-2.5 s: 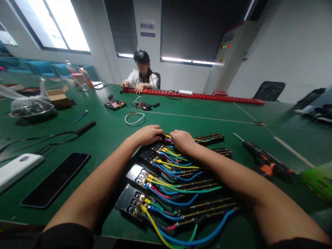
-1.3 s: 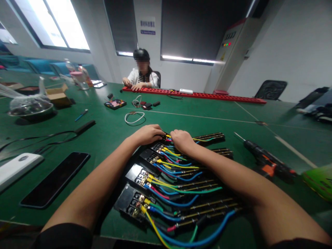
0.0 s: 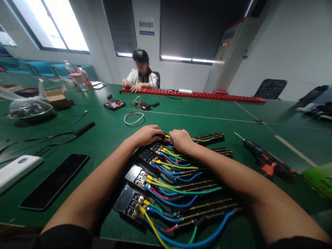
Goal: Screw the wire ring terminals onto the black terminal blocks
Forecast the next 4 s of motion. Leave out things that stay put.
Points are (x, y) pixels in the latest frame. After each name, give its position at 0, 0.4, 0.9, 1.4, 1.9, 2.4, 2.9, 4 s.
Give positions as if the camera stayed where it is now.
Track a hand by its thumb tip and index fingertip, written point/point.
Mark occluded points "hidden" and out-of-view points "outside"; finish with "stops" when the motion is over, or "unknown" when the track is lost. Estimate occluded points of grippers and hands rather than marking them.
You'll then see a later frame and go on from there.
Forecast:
yellow-green wire with ring terminal: (167, 136) (167, 136) (167, 136) (167, 136) (168, 137) (169, 137) (167, 136) (175, 140)
left hand: (161, 138)/(165, 135) (161, 138)/(166, 136) (161, 138)/(165, 135) (161, 138)/(166, 136) (161, 138)/(166, 136) (161, 138)/(165, 136) (161, 138)/(164, 135) (145, 133)/(145, 132)
right hand: (173, 137)/(171, 138) (172, 137)/(172, 138) (173, 137)/(172, 138) (172, 138)/(171, 139) (173, 138)/(173, 140) (173, 139)/(174, 139) (172, 138)/(173, 138) (209, 237)/(205, 242)

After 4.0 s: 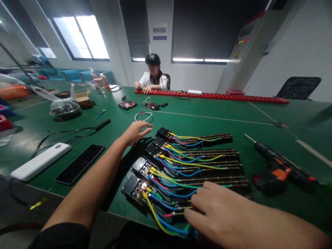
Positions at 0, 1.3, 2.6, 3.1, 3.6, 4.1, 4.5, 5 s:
left hand: (152, 130)/(152, 129) (133, 140)/(134, 141) (134, 142)/(134, 142) (135, 140)/(133, 142) (135, 132)/(135, 132) (152, 128)/(151, 127) (161, 126)/(160, 126) (165, 128)/(165, 130)
right hand: (200, 222)/(196, 225) (198, 228)/(192, 229) (188, 142)/(189, 143) (181, 137)/(183, 137) (182, 132)/(183, 135) (185, 136)/(184, 137) (187, 136)/(186, 138) (185, 135)/(185, 137)

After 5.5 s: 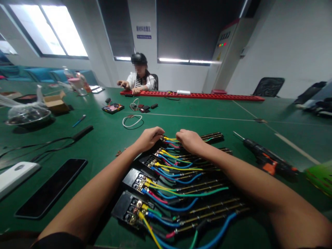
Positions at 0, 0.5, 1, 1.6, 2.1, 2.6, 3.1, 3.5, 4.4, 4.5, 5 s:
left hand: (162, 136)/(164, 135) (163, 137)/(164, 137) (157, 139)/(161, 138) (158, 139)/(163, 138) (159, 140)/(163, 138) (159, 140)/(161, 138) (159, 140)/(162, 138) (160, 140)/(163, 136) (156, 131)/(158, 130) (157, 131)/(158, 131) (157, 132)/(158, 135)
right hand: (180, 138)/(180, 141) (181, 139)/(180, 141) (180, 139)/(179, 142) (180, 140)/(179, 142) (179, 140)/(178, 142) (178, 140)/(178, 142) (178, 140)/(177, 141) (179, 140)/(177, 141) (174, 141)/(174, 141) stops

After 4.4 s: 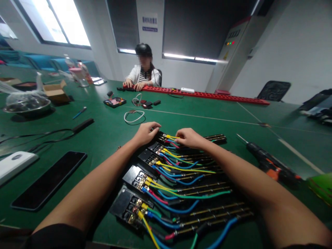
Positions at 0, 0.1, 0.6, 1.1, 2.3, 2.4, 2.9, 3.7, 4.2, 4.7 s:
left hand: (159, 129)/(161, 128) (159, 129)/(161, 129) (160, 129)/(160, 133) (162, 131)/(163, 135) (164, 136)/(162, 140) (164, 136)/(162, 140) (165, 132)/(162, 137) (166, 129)/(164, 133) stops
right hand: (176, 140)/(177, 140) (175, 140)/(176, 141) (175, 140)/(177, 142) (176, 141)/(177, 141) (173, 138)/(174, 141) (173, 138)/(174, 140) (169, 133)/(176, 138) (173, 143)/(173, 138) (175, 146)/(172, 137) (174, 143)/(172, 140)

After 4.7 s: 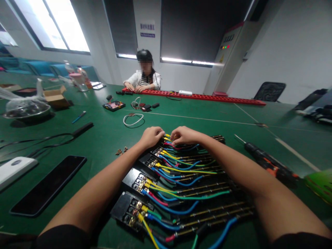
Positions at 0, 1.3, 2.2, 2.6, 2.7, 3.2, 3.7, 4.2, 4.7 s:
left hand: (164, 132)/(163, 135) (164, 132)/(163, 135) (163, 134)/(162, 137) (161, 136)/(162, 138) (161, 137)/(162, 138) (155, 134)/(160, 136) (157, 135)/(161, 137) stops

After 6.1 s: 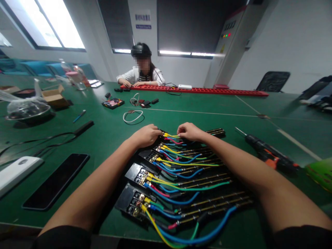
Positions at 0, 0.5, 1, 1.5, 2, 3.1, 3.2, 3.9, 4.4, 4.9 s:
left hand: (159, 134)/(163, 136) (158, 135)/(164, 136) (158, 134)/(164, 135) (158, 134)/(165, 135) (158, 134)/(164, 135) (158, 134)/(163, 136) (158, 134)/(163, 135) (159, 128)/(159, 128) (159, 128)/(161, 127) (161, 132)/(163, 131)

